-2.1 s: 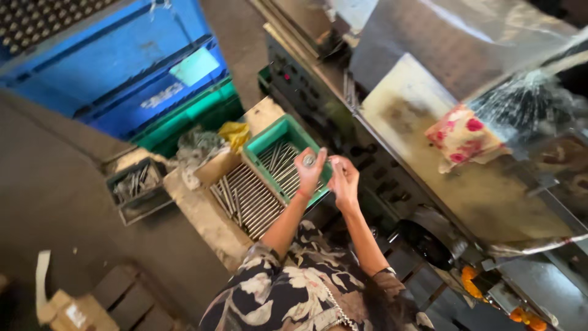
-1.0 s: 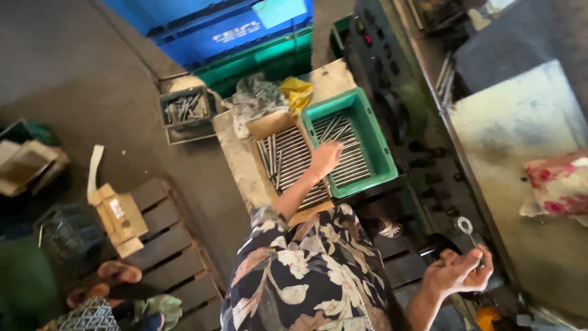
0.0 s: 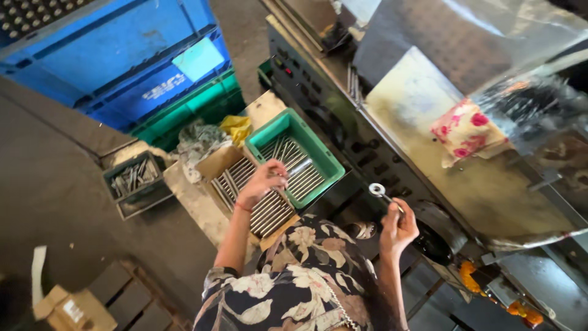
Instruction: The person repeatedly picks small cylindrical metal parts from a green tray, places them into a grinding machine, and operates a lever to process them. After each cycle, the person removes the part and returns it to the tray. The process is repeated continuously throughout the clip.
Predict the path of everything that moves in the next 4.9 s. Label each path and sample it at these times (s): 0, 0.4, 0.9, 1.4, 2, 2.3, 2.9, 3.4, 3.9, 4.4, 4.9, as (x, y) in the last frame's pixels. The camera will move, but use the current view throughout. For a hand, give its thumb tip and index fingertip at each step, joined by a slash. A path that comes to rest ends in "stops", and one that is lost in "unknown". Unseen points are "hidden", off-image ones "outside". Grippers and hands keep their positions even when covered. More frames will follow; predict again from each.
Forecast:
ring-shaped steel driving clamp: (379, 191) (376, 175) (377, 205) (383, 186) (412, 209) (407, 208) (392, 210) (321, 177) (335, 146) (577, 93) hidden
slim steel rod: (278, 179) (362, 179) (367, 203) (356, 201) (398, 214) (375, 221) (371, 225) (320, 199) (334, 168) (534, 122) (545, 93)
left hand: (282, 182)/(281, 173) (368, 185)/(376, 166) (375, 224)/(382, 203) (393, 195)/(387, 194) (428, 229)/(421, 219) (417, 220)/(413, 218) (409, 224)/(400, 221) (322, 170)/(316, 180) (333, 140)/(329, 151) (577, 101)/(569, 103) (577, 53)/(549, 53)
right hand: (394, 204)/(395, 199) (394, 191)/(392, 185) (393, 205)/(384, 211) (393, 203)/(398, 203) (425, 240)/(424, 225) (410, 240)/(397, 241) (403, 236)/(387, 247) (394, 240)/(395, 255) (452, 209)/(455, 226) outside outside

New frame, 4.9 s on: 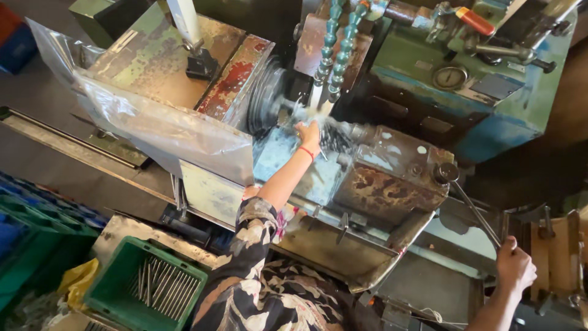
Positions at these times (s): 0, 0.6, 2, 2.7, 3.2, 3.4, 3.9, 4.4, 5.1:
ring-shaped steel driving clamp: hidden hidden (304, 111) (304, 108) (294, 109) (295, 107) (286, 115) (274, 125) hidden
ring-shaped steel driving clamp: hidden hidden (301, 110) (301, 112) (290, 112) (292, 111) (290, 99) (201, 216) (130, 299)
slim steel rod: (318, 147) (316, 146) (321, 137) (323, 121) (313, 117) (315, 115) (316, 117) (316, 117) hidden
slim steel rod: hidden hidden (317, 125) (318, 123) (308, 117) (310, 116) (300, 122) (199, 221) (128, 305)
left hand: (317, 112)/(304, 114) (317, 111)/(314, 112) (324, 108)/(320, 108) (325, 106)/(312, 101) (313, 103)/(298, 98) (313, 102)/(297, 98) (306, 106)/(305, 110) (216, 211)/(216, 219) (140, 285)/(139, 305)
right hand: (511, 229)/(508, 245) (518, 238)/(513, 247) (520, 241)/(515, 251) (526, 241)/(515, 251) (515, 240)/(510, 253) (515, 239)/(508, 256) (432, 310)/(416, 300) (397, 328)/(386, 326) (165, 294)/(163, 302)

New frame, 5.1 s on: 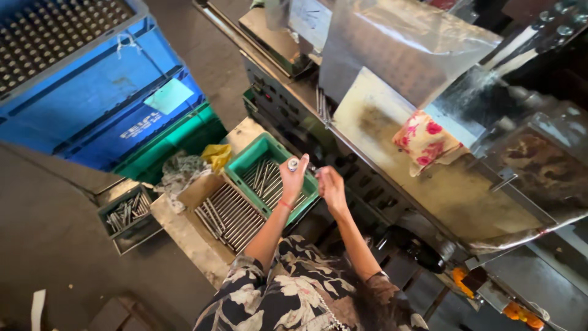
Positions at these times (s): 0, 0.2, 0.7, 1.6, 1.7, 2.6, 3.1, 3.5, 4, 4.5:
ring-shaped steel driving clamp: (295, 165) (293, 174) (283, 172) (353, 183) (356, 195) (360, 217) (357, 215) (355, 212) (355, 201) (352, 204)
slim steel rod: (293, 168) (290, 178) (281, 174) (260, 166) (260, 163) hidden hidden hidden hidden hidden
left hand: (306, 156)/(301, 171) (305, 165)/(294, 177) (295, 162)/(288, 175) (269, 174)/(270, 176) (268, 173)/(267, 173) (258, 157)/(259, 156) (260, 160)/(260, 158) (282, 158)/(282, 157) (247, 169)/(247, 159) (210, 187)/(200, 192)
right hand: (322, 171)/(316, 178) (320, 170)/(316, 179) (307, 170)/(301, 171) (367, 192)/(367, 191) (366, 205)/(367, 204) (368, 227)/(370, 224) (367, 222)/(369, 221) (364, 221)/(366, 220) (365, 211)/(366, 209) (361, 214)/(363, 211)

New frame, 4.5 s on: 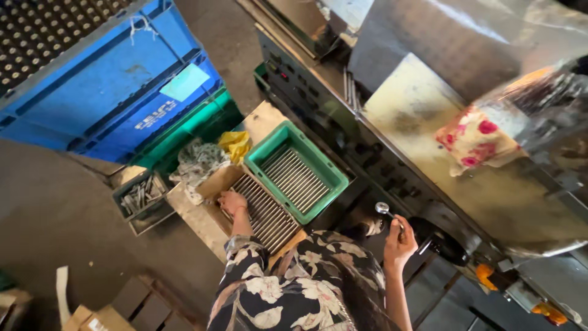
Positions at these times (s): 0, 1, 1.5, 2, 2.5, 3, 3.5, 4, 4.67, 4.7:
ring-shaped steel driving clamp: (384, 210) (379, 193) (386, 225) (399, 202) (416, 213) (452, 212) (536, 173) hidden hidden hidden
slim steel rod: (226, 205) (365, 194) (373, 223) (371, 218) (398, 218) (413, 230) (482, 186) (551, 94) (551, 84) (550, 84)
left hand: (229, 184)/(218, 189) (371, 200)/(376, 180) (384, 239)/(391, 222) (412, 212)/(406, 208) (434, 226)/(427, 219) (464, 224)/(456, 221) (552, 188)/(543, 186) outside/(565, 50) (578, 50)/(570, 41) (578, 50)/(569, 41)
right hand: (394, 222)/(396, 218) (398, 208)/(396, 200) (402, 215)/(389, 226) (414, 219)/(419, 215) (427, 236)/(434, 220) (455, 245)/(443, 245) (520, 208)/(507, 218) outside outside outside

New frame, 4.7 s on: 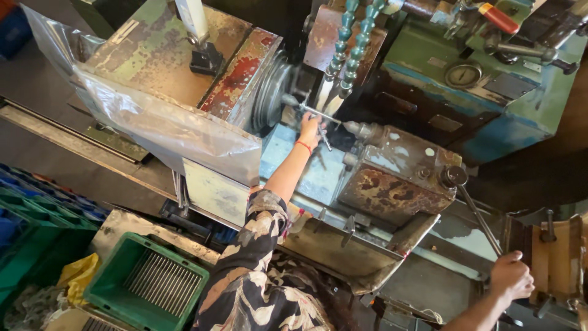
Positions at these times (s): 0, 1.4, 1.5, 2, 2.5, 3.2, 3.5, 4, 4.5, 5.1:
ring-shaped steel driving clamp: (304, 106) (302, 109) (298, 111) (299, 110) (313, 138) (183, 251) (152, 281) (132, 309) (122, 320) outside
slim steel rod: (321, 114) (317, 119) (314, 119) (316, 117) (313, 147) (180, 258) (158, 291) (131, 315) (122, 324) outside
slim steel rod: (323, 137) (321, 117) (319, 117) (322, 115) (321, 116) (321, 116) hidden hidden hidden hidden
left hand: (324, 110)/(318, 103) (326, 111)/(308, 100) (325, 109)/(306, 100) (323, 105)/(303, 98) (331, 146)/(320, 154) (193, 252)/(184, 255) (163, 270)/(163, 287) (144, 298)/(140, 317) (137, 306)/(131, 325) (131, 326)/outside
right hand: (522, 245)/(511, 266) (535, 244)/(524, 259) (536, 243)/(520, 258) (517, 250)/(517, 260) (408, 315)/(395, 310) (280, 270)/(281, 269) (177, 281)/(174, 290) (160, 302)/(161, 313) (162, 301)/(157, 309) (146, 307)/(142, 312)

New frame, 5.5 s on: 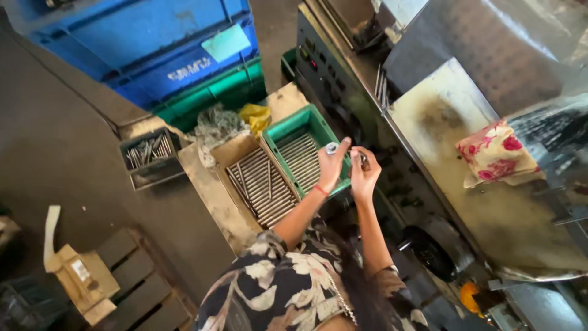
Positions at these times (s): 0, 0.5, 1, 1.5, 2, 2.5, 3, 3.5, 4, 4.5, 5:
ring-shaped steel driving clamp: (334, 149) (407, 170) (415, 221) (396, 208) (386, 182) (399, 192) (404, 191) (404, 207) (417, 211) (413, 216) (415, 208)
slim steel rod: (331, 153) (291, 136) hidden hidden hidden hidden hidden hidden hidden hidden hidden
slim steel rod: (270, 179) (267, 176) (264, 172) (261, 168) (367, 176) (386, 191) (382, 196) (388, 210) (379, 217) (378, 234) (382, 227)
left hand: (348, 144)/(345, 157) (304, 142)/(305, 143) (279, 141)/(279, 143) (270, 163)/(267, 167) (372, 181)/(380, 168) (403, 202)/(404, 187) (419, 206)/(413, 197) (421, 226)/(416, 217) (425, 223)/(422, 219) (427, 230)/(420, 225) (426, 219)/(419, 215)
right hand: (354, 152)/(353, 150) (424, 185)/(421, 183) (427, 236)/(425, 234) (407, 224)/(405, 219) (403, 198)/(399, 192) (419, 217)/(412, 210) (417, 215)/(410, 218) (415, 234)/(420, 231) (415, 248)/(404, 242) (417, 251)/(407, 261) (415, 235)/(407, 253)

